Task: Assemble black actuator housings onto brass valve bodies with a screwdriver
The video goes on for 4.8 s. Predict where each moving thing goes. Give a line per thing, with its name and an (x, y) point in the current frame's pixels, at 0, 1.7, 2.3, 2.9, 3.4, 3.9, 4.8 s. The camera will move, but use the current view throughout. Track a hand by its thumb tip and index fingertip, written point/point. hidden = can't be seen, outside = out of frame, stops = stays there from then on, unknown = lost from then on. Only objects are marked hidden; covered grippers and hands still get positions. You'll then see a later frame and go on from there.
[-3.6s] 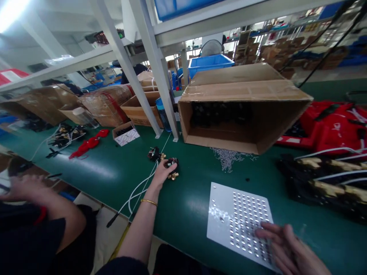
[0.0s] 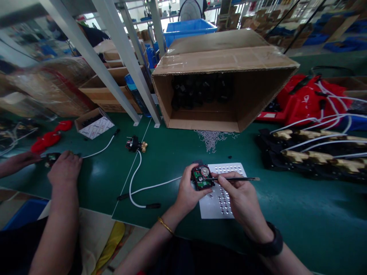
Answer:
black actuator with circuit board, brass valve and white cable: (202, 176) (204, 176) (208, 180) (221, 190) (217, 189) (204, 182) (211, 175)
black plastic housing cover: hidden (218, 130) (274, 182) (228, 192) (222, 192) (207, 186) (215, 176)
long metal tweezers: (232, 179) (237, 125) hidden hidden hidden (226, 181) (229, 179)
left hand: (212, 191)/(198, 166) (206, 178)/(201, 166) (215, 192)/(201, 169) (230, 208)/(219, 176) (232, 208)/(217, 174) (211, 197)/(202, 165) (216, 189)/(208, 157)
right hand: (219, 178)/(219, 176) (227, 128)/(227, 135) (269, 184)/(267, 173) (231, 190)/(225, 174) (229, 188)/(221, 172) (210, 191)/(212, 176) (214, 182)/(215, 175)

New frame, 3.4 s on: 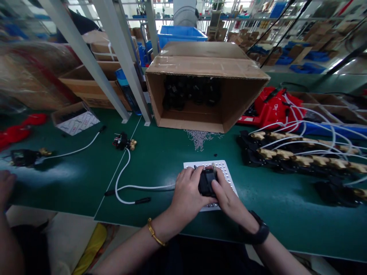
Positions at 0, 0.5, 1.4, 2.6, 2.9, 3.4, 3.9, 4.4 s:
black actuator with circuit board, brass valve and white cable: (204, 182) (192, 176) (198, 169) stops
black plastic housing cover: (209, 182) (195, 179) (200, 171) (237, 172) stops
long metal tweezers: hidden (212, 174) (214, 173) (248, 178) (224, 181) (225, 183) (223, 180) (223, 180)
left hand: (216, 198)/(204, 168) (198, 188)/(191, 161) (203, 181)/(197, 153) (204, 183)/(192, 162) stops
right hand: (214, 179)/(208, 167) (198, 184)/(199, 171) (202, 176)/(202, 170) (249, 171)/(233, 175) (211, 180)/(213, 177) stops

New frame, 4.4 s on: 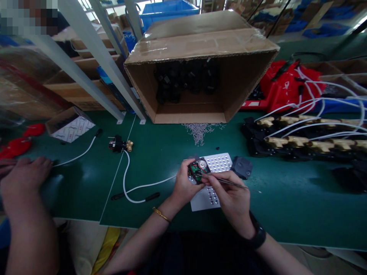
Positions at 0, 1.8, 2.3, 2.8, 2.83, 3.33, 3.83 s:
long metal tweezers: (225, 181) hidden hidden (257, 177) (253, 179) (235, 188) (228, 175)

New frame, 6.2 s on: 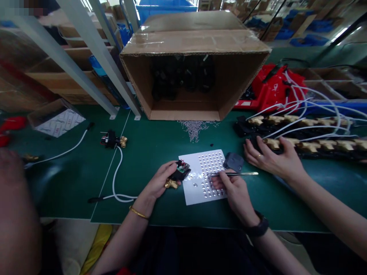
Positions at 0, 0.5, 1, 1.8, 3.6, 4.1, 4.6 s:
black actuator with circuit board, brass valve and white cable: (179, 172) (182, 174) (180, 170) (187, 167) (186, 165) (184, 164) (187, 166)
long metal tweezers: hidden (230, 186) (229, 185) (212, 162) (227, 168) (253, 159) (278, 152)
left hand: (177, 165)/(182, 165) (181, 169)/(184, 165) (181, 175)/(179, 160) (193, 180)/(181, 158) (190, 176)/(188, 166) (187, 174)/(182, 164) (191, 175)/(182, 156)

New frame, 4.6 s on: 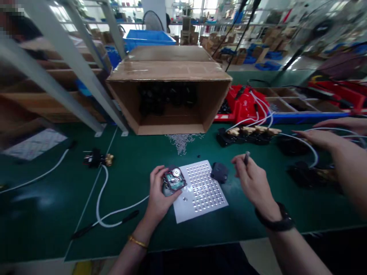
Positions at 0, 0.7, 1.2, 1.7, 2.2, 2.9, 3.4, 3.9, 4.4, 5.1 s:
black actuator with circuit board, brass valve and white cable: (173, 180) (177, 186) (184, 188) (175, 180) (176, 179) (180, 179) stops
black plastic housing cover: (220, 173) (214, 174) (190, 188) (182, 184) (176, 179) (178, 180) (190, 179) (192, 183) stops
long metal tweezers: (247, 159) hidden hidden hidden (192, 177) (198, 181) (210, 176) (223, 170) (201, 171) (200, 170)
left hand: (178, 190)/(168, 171) (185, 197)/(173, 173) (190, 202)/(184, 173) (183, 195)/(169, 169) (172, 172)/(175, 168) (186, 191)/(176, 167) (185, 189)/(180, 169) (187, 191)/(177, 169) (187, 192)/(177, 169) (188, 194)/(177, 170)
right hand: (234, 163)/(227, 166) (216, 169)/(205, 165) (192, 188)/(187, 174) unknown

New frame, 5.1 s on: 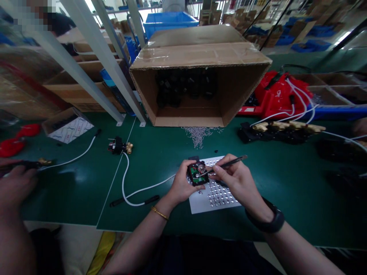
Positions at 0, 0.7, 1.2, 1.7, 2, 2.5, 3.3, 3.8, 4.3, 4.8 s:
black actuator with circuit board, brass valve and white cable: (198, 173) (195, 168) (208, 180) (204, 178) (201, 172) (201, 174) (199, 172) (207, 179) (197, 174) (200, 174)
black plastic housing cover: (222, 182) (226, 173) (225, 174) (208, 179) (206, 174) (203, 174) (201, 173) (207, 186) (196, 178) (199, 178)
long metal tweezers: (224, 166) hidden hidden hidden (215, 170) (214, 172) (215, 173) hidden hidden hidden
left hand: (207, 189)/(195, 163) (207, 184)/(191, 159) (216, 196)/(207, 168) (206, 188)/(204, 165) (208, 190)/(195, 160) (194, 164)/(199, 163) (194, 168)/(195, 156) (166, 157)/(161, 150) (159, 136)/(167, 132) (195, 149)/(196, 148)
right hand: (213, 167)/(219, 167) (218, 174)/(227, 164) (231, 167)/(222, 166) (207, 183)/(205, 163) (204, 180)/(202, 174) (199, 180)/(202, 173) (196, 181)/(203, 173) (228, 184)/(215, 177) (222, 185)/(208, 179) (207, 147)/(200, 142)

